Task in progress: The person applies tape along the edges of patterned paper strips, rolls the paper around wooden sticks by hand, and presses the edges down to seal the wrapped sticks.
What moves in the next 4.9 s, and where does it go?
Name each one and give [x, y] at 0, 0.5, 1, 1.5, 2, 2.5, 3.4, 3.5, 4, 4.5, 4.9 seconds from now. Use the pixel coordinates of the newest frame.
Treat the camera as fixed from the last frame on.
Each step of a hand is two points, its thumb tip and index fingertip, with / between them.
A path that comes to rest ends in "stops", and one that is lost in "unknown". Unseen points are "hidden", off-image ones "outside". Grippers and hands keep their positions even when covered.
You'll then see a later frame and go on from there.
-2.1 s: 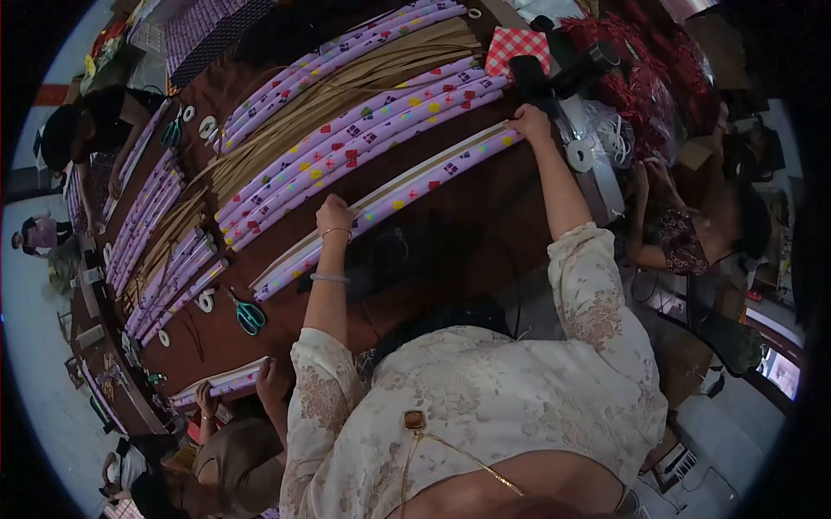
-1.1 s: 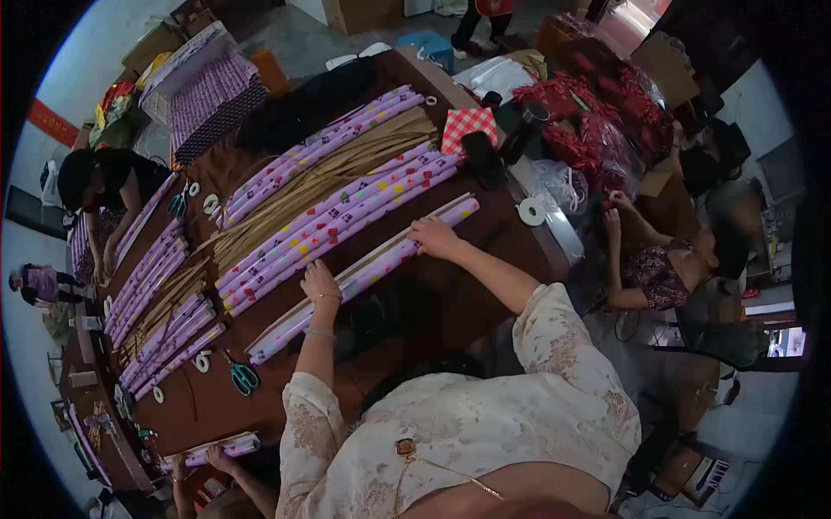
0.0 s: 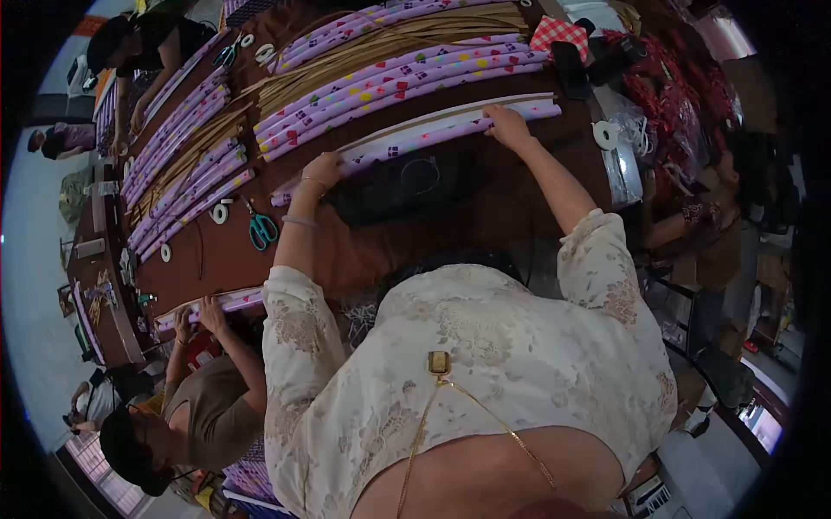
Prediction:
left hand: [346, 173]/[341, 170] [337, 175]/[338, 161] [340, 181]/[340, 170] [338, 180]/[332, 169] [326, 172]/[324, 164] [328, 174]/[326, 168] [324, 180]/[317, 168] stops
right hand: [488, 132]/[486, 116] [488, 130]/[485, 114] [483, 134]/[477, 114] [485, 132]/[480, 117] [485, 129]/[479, 111] [490, 122]/[484, 108] [490, 122]/[487, 107] [488, 119]/[487, 102] [488, 115]/[490, 102] stops

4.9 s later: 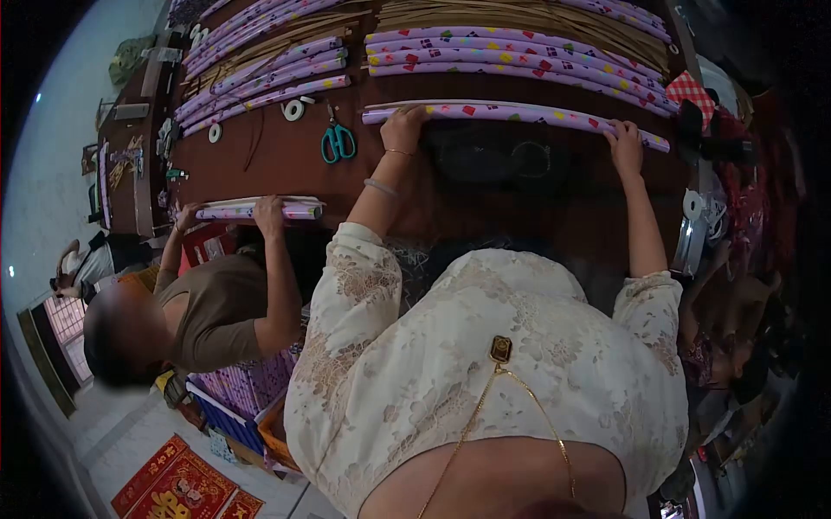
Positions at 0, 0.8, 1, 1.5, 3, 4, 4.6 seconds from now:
purple patterned paper roll with wooden stick: [517, 113] [531, 116] [539, 115] [545, 112] [535, 107] [520, 103] [519, 101]
left hand: [424, 115]/[423, 109] [428, 121]/[424, 106] [426, 116]/[426, 100] [429, 113]/[429, 84] [412, 99]/[415, 94] [521, 115]/[502, 86] [357, 122]/[325, 112]
right hand: [607, 132]/[613, 122] [605, 135]/[614, 123] [606, 132]/[615, 118] [608, 136]/[612, 119] [671, 153]/[680, 139] [625, 136]/[628, 116] [629, 137]/[632, 117]

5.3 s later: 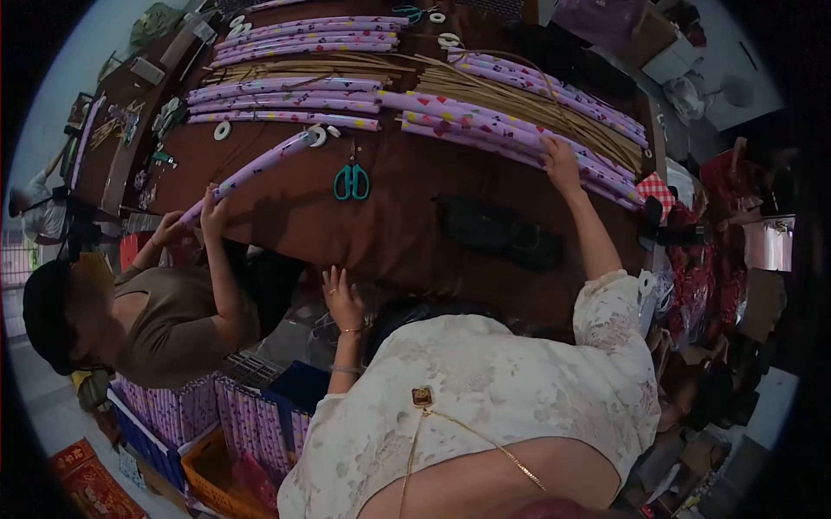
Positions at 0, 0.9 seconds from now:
purple patterned paper roll with wooden stick: [522, 127] [488, 167]
left hand: [351, 286]/[344, 268] [301, 348]/[313, 312]
right hand: [548, 154]/[540, 136] [458, 183]/[451, 167]

